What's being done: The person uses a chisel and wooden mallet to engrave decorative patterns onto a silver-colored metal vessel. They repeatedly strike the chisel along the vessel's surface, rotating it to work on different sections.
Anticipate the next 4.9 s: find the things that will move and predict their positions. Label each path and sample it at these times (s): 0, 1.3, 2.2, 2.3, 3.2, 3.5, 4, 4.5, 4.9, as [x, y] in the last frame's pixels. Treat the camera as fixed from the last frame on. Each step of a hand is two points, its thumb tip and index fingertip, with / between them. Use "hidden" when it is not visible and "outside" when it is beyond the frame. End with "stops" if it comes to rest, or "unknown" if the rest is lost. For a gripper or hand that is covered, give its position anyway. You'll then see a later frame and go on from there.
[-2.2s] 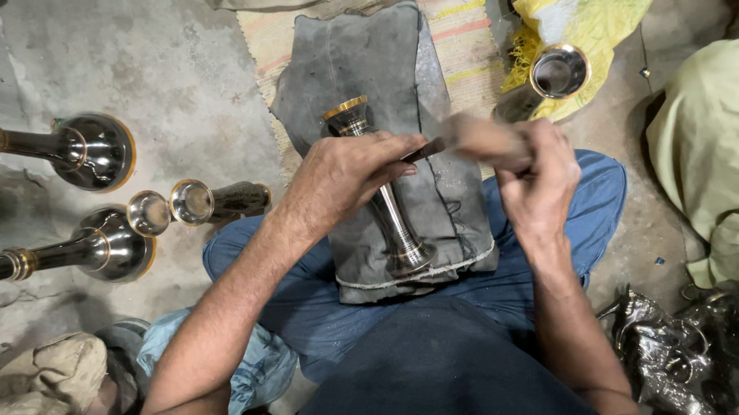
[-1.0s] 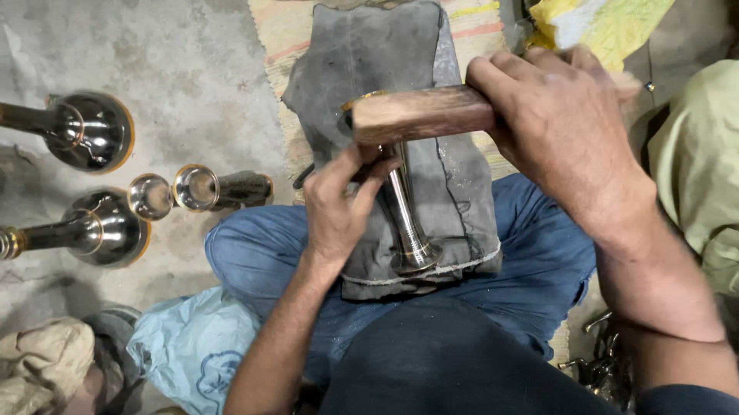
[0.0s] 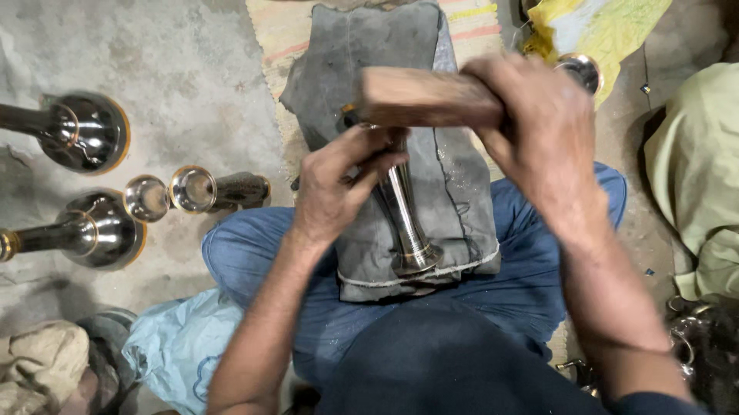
wooden mallet: [462, 99] [506, 112] [379, 85] [353, 82] [367, 110] [383, 101] [391, 116] [415, 93] [456, 87]
small metal chisel: [387, 144] [399, 150] [346, 166] [342, 164] [339, 166] [340, 169] [352, 162] [365, 155] [376, 150]
left hand: [395, 166]/[390, 139] [393, 174]/[399, 142] [359, 165]/[348, 161] [357, 167]/[343, 161] [355, 166]/[336, 154] [361, 167]/[341, 166] [362, 173]/[338, 168] [377, 163]/[362, 158] [392, 165]/[379, 137]
right hand: [472, 113]/[472, 73] [506, 131]/[518, 96] [384, 66]/[383, 42] [362, 60]/[363, 41] [373, 142]/[385, 92] [401, 107]/[390, 67] [417, 90]/[428, 82] [420, 87]/[430, 59] [468, 97]/[482, 63]

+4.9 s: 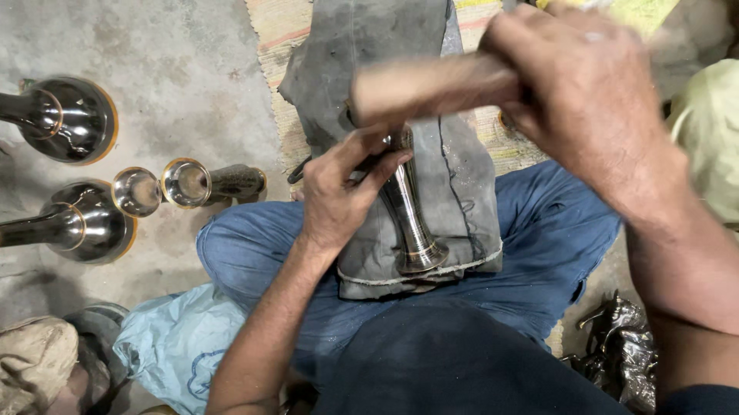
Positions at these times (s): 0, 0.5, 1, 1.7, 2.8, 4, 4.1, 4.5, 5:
wooden mallet: [473, 81] [526, 112] [504, 139] [516, 200] [382, 94] [473, 177] [477, 177] [506, 169] [492, 138]
small metal chisel: [383, 145] [421, 151] [425, 157] [431, 201] [367, 182] hidden hidden hidden hidden
left hand: [400, 161]/[387, 132] [415, 178]/[421, 140] [420, 180]/[431, 149] [392, 192]/[441, 186] [385, 191]/[362, 169] [397, 211]/[378, 198] [398, 213]/[378, 200] [405, 210]/[387, 197] [420, 198]/[399, 175]
right hand: [485, 92]/[505, 55] [524, 112]/[536, 98] [513, 125]/[535, 112] [523, 140]/[544, 145] [374, 159]/[387, 83] [500, 168]/[497, 139] [499, 167]/[494, 134] [518, 145]/[520, 131] [523, 144]/[529, 109]

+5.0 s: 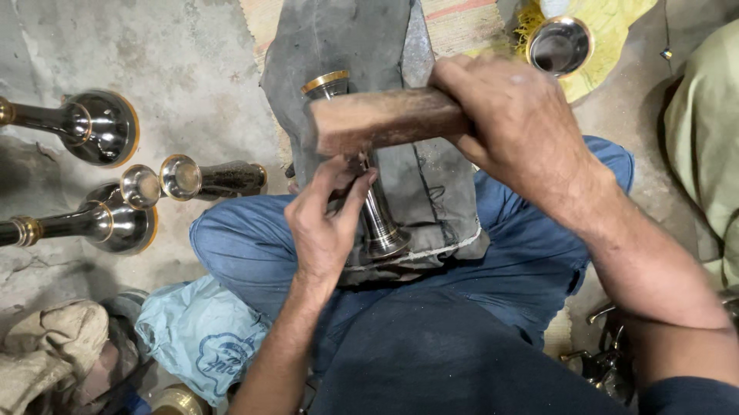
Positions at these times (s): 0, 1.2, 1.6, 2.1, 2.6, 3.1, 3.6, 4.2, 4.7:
wooden mallet: [416, 115] [490, 145] [491, 141] [511, 149] [447, 132] [425, 136] [343, 88] [418, 120] [438, 144]
small metal chisel: hidden [407, 164] [389, 157] [401, 172] [370, 162] [328, 175] [290, 187] [361, 163] [346, 176]
left hand: [367, 181]/[343, 159] [406, 186]/[409, 156] [390, 180]/[392, 148] [395, 191]/[404, 163] [373, 184]/[371, 152] [359, 189]/[355, 164] [311, 189]/[298, 166] [360, 186]/[357, 153] [369, 187]/[362, 160]
right hand: [451, 119]/[445, 82] [482, 168]/[498, 147] [475, 159]/[495, 137] [484, 155]/[511, 147] [472, 141]/[475, 122] [454, 143]/[454, 119] [343, 156]/[346, 63] [435, 137]/[432, 98] [469, 149]/[464, 121]

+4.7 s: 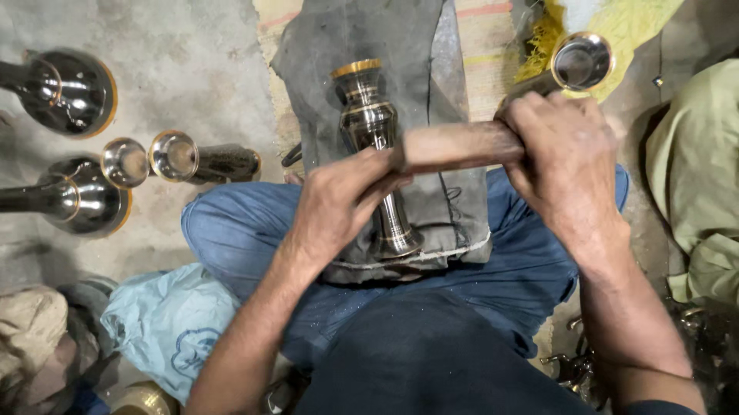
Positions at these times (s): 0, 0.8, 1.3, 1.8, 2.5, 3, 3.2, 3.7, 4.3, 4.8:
wooden mallet: [479, 144] [412, 118] [414, 135] [426, 124] [467, 106] [473, 114] [505, 107] [488, 128] [522, 105] [486, 100]
small metal chisel: [378, 170] [350, 188] hidden hidden [388, 166] [390, 159] hidden hidden hidden [419, 143]
left hand: [405, 182]/[402, 154] [370, 184]/[348, 192] [373, 193]/[350, 179] [382, 180]/[360, 176] [400, 178]/[388, 158] [403, 175]/[382, 155] [397, 171]/[374, 158] [389, 185]/[366, 171] [413, 166]/[397, 159] [426, 164]/[418, 135]
right hand: [509, 152]/[514, 123] [444, 107]/[418, 78] [440, 104]/[431, 84] [448, 116]/[446, 81] [498, 118]/[505, 78] [507, 125]/[515, 89] [513, 108]/[528, 76] [517, 92]/[526, 87] [527, 97]/[540, 81] [512, 126]/[527, 95]

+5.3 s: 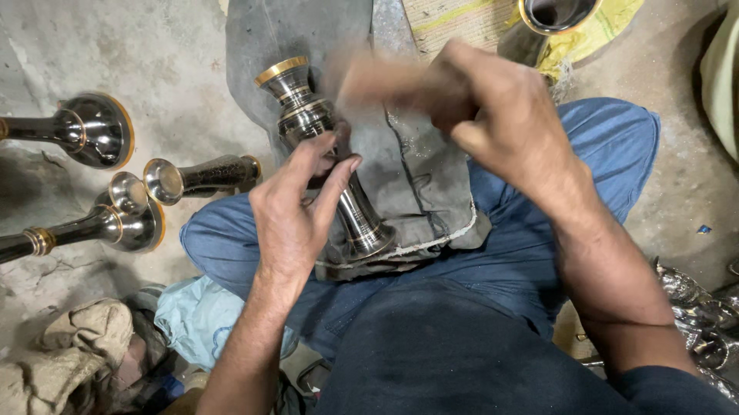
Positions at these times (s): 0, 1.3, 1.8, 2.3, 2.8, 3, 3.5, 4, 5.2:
wooden mallet: [410, 85] [501, 99] [485, 115] [392, 100] [364, 115] [346, 162] [374, 232] [361, 236] [376, 239]
small metal chisel: [341, 141] [372, 152] [371, 156] [319, 161] [294, 185] [263, 202] [243, 214] [250, 217] [232, 183]
left hand: [354, 166]/[329, 135] [367, 178]/[372, 140] [361, 183]/[366, 149] [333, 175]/[309, 145] [318, 181]/[295, 180] [282, 190]/[261, 177] [254, 214]/[247, 204] [260, 224]/[254, 210] [246, 186]/[239, 173]
right hand: [446, 101]/[443, 80] [462, 127]/[490, 102] [462, 133]/[482, 127] [442, 129]/[432, 90] [371, 116]/[355, 83] [376, 160]/[368, 132] [391, 251]/[391, 220] [380, 258]/[377, 227] [386, 250]/[383, 221]

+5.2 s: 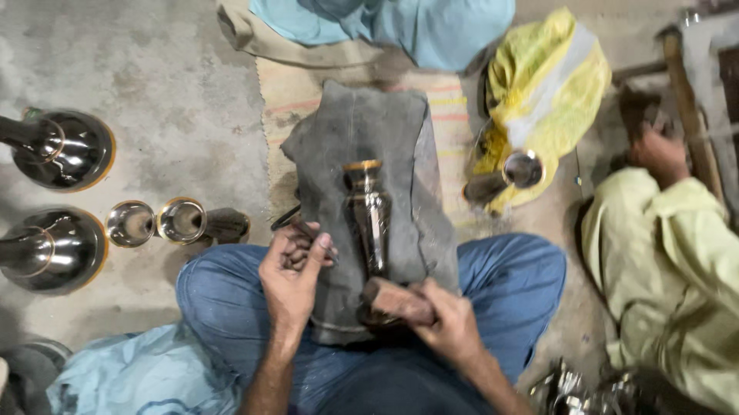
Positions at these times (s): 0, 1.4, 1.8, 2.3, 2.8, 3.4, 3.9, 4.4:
wooden mallet: [404, 303] [455, 143] [442, 135] [465, 118] [472, 163] [471, 130] [436, 135] [463, 124]
small metal chisel: [309, 234] [408, 154] [395, 149] [396, 161] [413, 172] [400, 159] [385, 156] [380, 164]
left hand: [323, 239]/[316, 228] [411, 172]/[409, 150] [399, 169]/[392, 148] [394, 181]/[389, 156] [405, 190]/[411, 167] [396, 178]/[400, 157] [388, 173]/[381, 154] [377, 188]/[377, 162]
right hand: [409, 315]/[415, 289] [463, 165]/[464, 137] [456, 158]/[458, 132] [452, 150]/[463, 113] [470, 187]/[471, 174] [459, 161]/[477, 147] [461, 162]/[455, 125] [448, 152]/[462, 136]

